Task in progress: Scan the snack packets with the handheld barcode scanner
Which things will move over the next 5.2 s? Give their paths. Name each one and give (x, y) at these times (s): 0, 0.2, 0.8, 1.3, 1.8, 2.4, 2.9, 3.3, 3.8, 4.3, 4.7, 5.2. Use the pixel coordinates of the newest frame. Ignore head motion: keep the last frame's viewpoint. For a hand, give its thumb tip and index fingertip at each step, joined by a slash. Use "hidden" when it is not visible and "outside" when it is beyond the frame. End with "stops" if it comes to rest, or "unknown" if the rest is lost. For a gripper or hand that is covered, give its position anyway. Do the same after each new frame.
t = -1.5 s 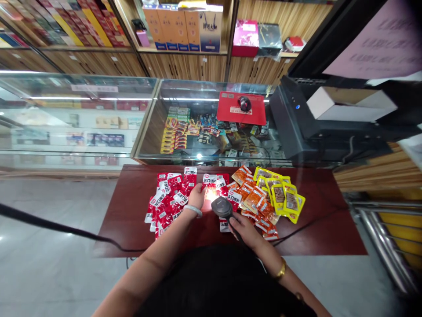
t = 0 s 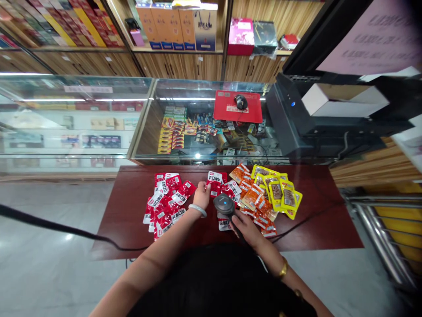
red snack packet: (215, 183) (217, 184) (226, 172) stops
red snack packet: (187, 189) (187, 189) (186, 189) (205, 192) (218, 198) hidden hidden hidden hidden hidden hidden hidden
red snack packet: hidden hidden hidden hidden hidden (178, 206) (186, 207) (192, 207) (214, 206) (215, 196) hidden hidden
red snack packet: hidden hidden hidden hidden hidden hidden hidden hidden hidden hidden (179, 188) (197, 196)
left hand: (209, 185)/(208, 186) (211, 186)/(210, 186) (188, 194)/(180, 186) (202, 192)/(198, 189) (215, 202)/(212, 198) (185, 208)/(175, 199) (187, 215)/(180, 208) (194, 214)/(189, 209) (213, 209)/(209, 212) (211, 199)/(211, 192) (190, 191)/(183, 179) (196, 196)/(186, 188)
right hand: (232, 216)/(227, 218) (234, 218)/(230, 222) (233, 220)/(230, 223) (235, 219)/(230, 221) (239, 216)/(235, 220) (234, 220)/(230, 222) (230, 224)/(225, 220) (231, 226)/(225, 221) (236, 220)/(230, 220) (230, 218)/(225, 217) (227, 217)/(223, 215) (226, 218)/(222, 215)

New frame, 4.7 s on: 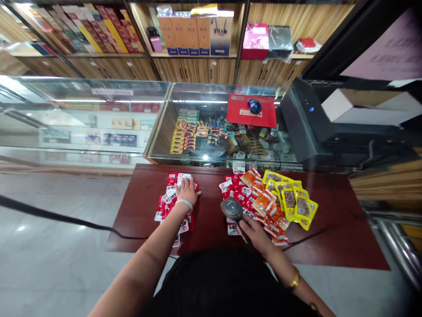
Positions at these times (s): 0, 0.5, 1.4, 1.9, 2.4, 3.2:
handheld barcode scanner: (231, 210) (231, 211) (231, 216) (226, 216) (223, 220) (230, 222)
red snack packet: (191, 188) (207, 197) (222, 209) hidden hidden hidden
red snack packet: hidden hidden hidden (167, 218) (197, 214) (221, 215)
left hand: (201, 191)/(194, 179) (207, 197)/(197, 188) (220, 211)/(223, 206) (182, 214)/(167, 210) (196, 220)/(190, 214) (219, 218)/(222, 213)
right hand: (239, 221)/(234, 219) (238, 222)/(233, 218) (238, 227)/(232, 220) (233, 228)/(228, 222) (230, 233)/(225, 225) (238, 235)/(231, 228)

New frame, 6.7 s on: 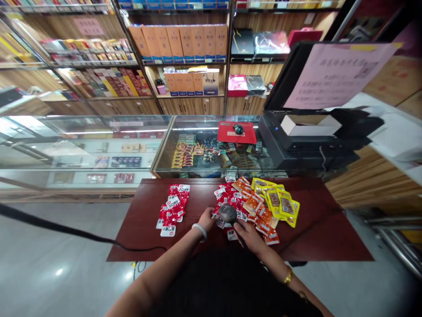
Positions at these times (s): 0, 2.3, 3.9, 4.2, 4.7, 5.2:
handheld barcode scanner: (228, 214) (221, 216) hidden (208, 224) (208, 223) (219, 221)
red snack packet: hidden hidden (167, 231) (173, 228) (198, 225) (206, 214)
left hand: (219, 218)/(218, 212) (192, 205)/(188, 201) (195, 214)/(195, 209) (175, 231)/(166, 225) (197, 227)/(195, 222) (203, 216)/(205, 213)

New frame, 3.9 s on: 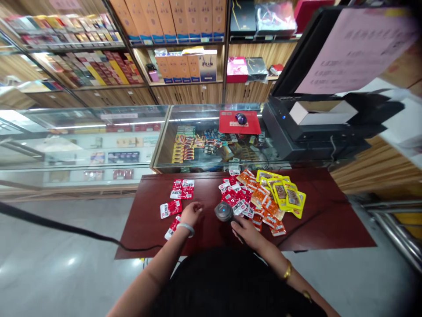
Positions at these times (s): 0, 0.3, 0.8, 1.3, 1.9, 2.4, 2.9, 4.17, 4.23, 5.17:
handheld barcode scanner: hidden (216, 220) (215, 219) (227, 217) (206, 215) (209, 209) (212, 204) (207, 203) (208, 202) (216, 204)
red snack packet: (173, 228) (179, 224) (204, 220) (212, 209) hidden hidden hidden hidden hidden hidden
red snack packet: (171, 209) (171, 209) (171, 209) (171, 209) (173, 210) (198, 210) (210, 207) hidden hidden hidden
red snack packet: (188, 188) (188, 188) (188, 188) (188, 188) (188, 188) (188, 188) (188, 188) (198, 189) (198, 189) (214, 191)
red snack packet: (177, 188) (177, 188) (177, 188) (177, 188) (177, 188) (177, 188) (177, 188) (177, 188) (177, 188) (197, 191)
left hand: (200, 209)/(199, 204) (181, 227)/(171, 221) (203, 222)/(200, 218) (208, 211)/(210, 207) (175, 213)/(170, 201) (199, 211)/(196, 206) (204, 200)/(201, 193) unknown

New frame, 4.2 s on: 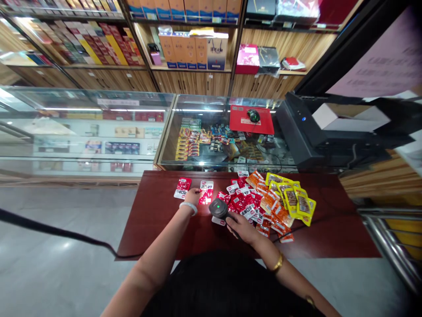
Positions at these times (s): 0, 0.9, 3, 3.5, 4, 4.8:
handheld barcode scanner: (219, 209) (227, 211) hidden (199, 219) (224, 207) (215, 213)
red snack packet: (206, 192) (225, 196) hidden hidden hidden hidden
red snack packet: (183, 188) (204, 192) hidden hidden hidden hidden
red snack packet: hidden hidden (208, 211) (182, 208) (176, 208) (176, 208)
red snack packet: hidden hidden hidden hidden (215, 210) (199, 202)
left hand: (206, 191)/(204, 194) (202, 194)/(199, 192) (210, 214)/(208, 216) (181, 213)/(178, 212) (218, 205)/(212, 201) (196, 208)/(196, 212)

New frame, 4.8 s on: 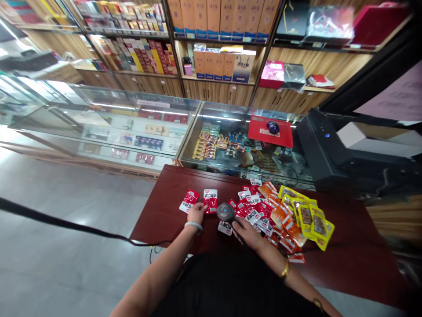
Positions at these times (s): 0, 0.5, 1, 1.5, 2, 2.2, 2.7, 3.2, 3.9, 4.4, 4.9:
handheld barcode scanner: (226, 212) (216, 221) (231, 213) (227, 211) (219, 208) (223, 210) (237, 210) (233, 211) (217, 215) (233, 213) (250, 215)
red snack packet: (210, 200) (195, 198) (193, 191) stops
red snack packet: hidden hidden (222, 214) (213, 202) (206, 206) (198, 192) (202, 184) stops
red snack packet: (226, 225) (226, 225) (226, 225) (226, 225) (226, 225) (226, 225) (231, 223) (216, 212) (200, 209) (191, 205) (191, 205)
left hand: (207, 205)/(206, 209) (192, 201)/(191, 203) (224, 217)/(219, 207) (210, 209)/(208, 210) (204, 212)/(203, 212) (198, 200)/(197, 201) (228, 221)/(221, 209) (217, 217)/(211, 211) (201, 213)/(194, 210) (213, 207)/(209, 200) (238, 204)/(237, 204)
right hand: (232, 221)/(227, 223) (223, 230)/(220, 228) (238, 223)/(233, 225) (234, 222)/(229, 221) (226, 217)/(224, 221) (229, 219)/(227, 222) (243, 220)/(241, 226) (239, 221)/(236, 225) (225, 225)/(221, 225) (241, 224)/(236, 227) (257, 225)/(251, 229)

